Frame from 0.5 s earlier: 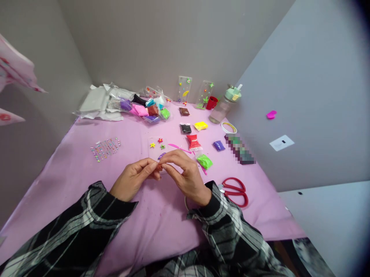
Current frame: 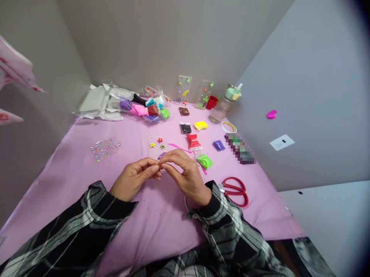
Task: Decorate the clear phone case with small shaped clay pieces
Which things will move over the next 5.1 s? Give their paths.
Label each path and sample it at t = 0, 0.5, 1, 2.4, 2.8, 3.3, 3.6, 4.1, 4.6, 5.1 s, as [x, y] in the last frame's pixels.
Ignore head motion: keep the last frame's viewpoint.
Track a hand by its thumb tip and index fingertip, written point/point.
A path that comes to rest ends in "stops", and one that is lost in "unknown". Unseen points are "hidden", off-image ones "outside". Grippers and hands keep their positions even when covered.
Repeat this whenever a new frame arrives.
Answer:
left hand: [162, 166]/[162, 170] [162, 166]/[162, 164] [160, 164]/[162, 167] [161, 167]/[160, 167] [162, 169]/[158, 166] [160, 168]/[160, 167] [162, 171]/[159, 163] [157, 168]/[159, 166] [157, 170]/[159, 167] [156, 169]/[161, 170]
right hand: [163, 164]/[158, 165] [163, 164]/[158, 163] [161, 167]/[159, 160] [160, 169]/[159, 164] [160, 168]/[159, 164] [159, 168]/[158, 163] [159, 167]/[158, 161] [156, 171]/[157, 161] [157, 170]/[157, 166] [160, 170]/[159, 166]

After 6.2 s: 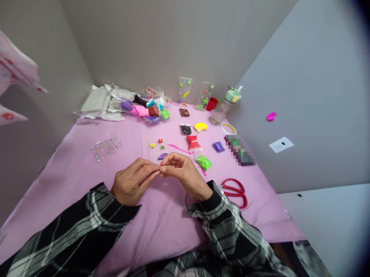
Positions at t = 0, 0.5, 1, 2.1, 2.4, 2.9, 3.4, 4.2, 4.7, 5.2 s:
small reddish-brown clay piece: [160, 168] hidden hidden [153, 166] [151, 164] stops
left hand: [157, 172]/[162, 171] [145, 158]/[143, 174] [155, 160]/[157, 161] [156, 159]/[153, 169] [155, 159]/[152, 168] stops
right hand: [159, 169]/[163, 166] [164, 165]/[161, 172] [173, 152]/[166, 159] [162, 164]/[162, 165] [162, 163]/[157, 163] [161, 165]/[160, 168] [160, 169]/[161, 166] [163, 162]/[159, 164] [164, 161]/[156, 158] [164, 160]/[158, 159]

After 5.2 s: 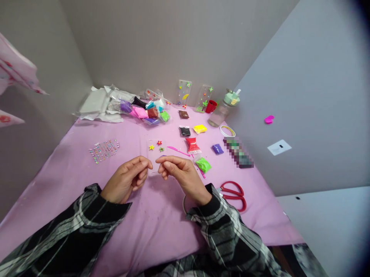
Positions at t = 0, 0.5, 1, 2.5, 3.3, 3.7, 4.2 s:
left hand: [152, 160]/[151, 168] [159, 176]/[162, 163] [158, 175]/[162, 166] [159, 174]/[162, 172] [158, 175]/[163, 170] stops
right hand: [163, 163]/[157, 162] [160, 167]/[158, 172] [157, 171]/[149, 175] [158, 173]/[153, 176] [156, 176]/[154, 176] stops

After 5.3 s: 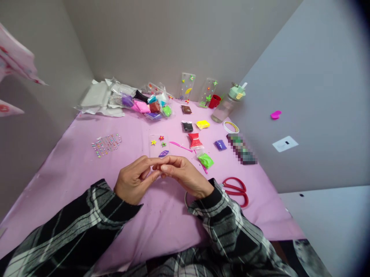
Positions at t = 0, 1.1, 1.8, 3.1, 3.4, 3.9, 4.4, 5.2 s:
left hand: [158, 169]/[164, 162] [158, 169]/[166, 160] [154, 159]/[155, 167] [163, 165]/[165, 165] [164, 166]/[162, 165] [162, 162]/[161, 168] [162, 162]/[160, 169] [162, 165]/[160, 166]
right hand: [160, 167]/[158, 169] [160, 168]/[156, 168] [162, 166]/[164, 163] [160, 169]/[157, 162] stops

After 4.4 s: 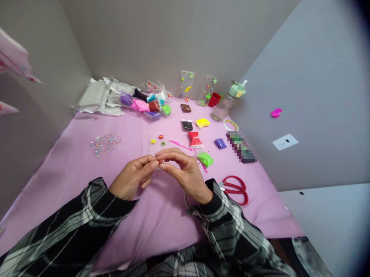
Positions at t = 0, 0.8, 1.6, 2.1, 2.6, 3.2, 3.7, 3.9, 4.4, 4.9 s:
left hand: [162, 162]/[160, 169] [161, 164]/[160, 165] [163, 164]/[161, 166] [162, 161]/[158, 171] [162, 160]/[159, 170] [163, 162]/[159, 169] [160, 162]/[160, 166] [160, 168]/[158, 163] [158, 166]/[164, 157] [152, 160]/[156, 156]
right hand: [159, 165]/[155, 160] [161, 165]/[155, 161] [161, 162]/[159, 161] [159, 164]/[158, 159] [160, 164]/[159, 161] [160, 163]/[159, 160] [160, 159]/[157, 155] [161, 158]/[158, 157] [157, 161]/[158, 151] [165, 158]/[160, 157]

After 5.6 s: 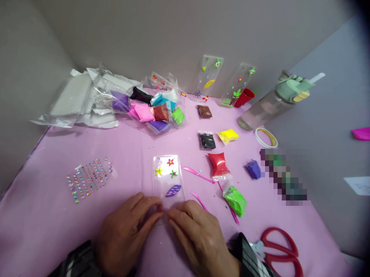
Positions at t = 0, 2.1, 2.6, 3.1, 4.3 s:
right hand: [173, 221]/[164, 214] [187, 228]/[174, 216] [306, 188]/[305, 171] [251, 206]/[242, 185] [174, 231]/[159, 212]

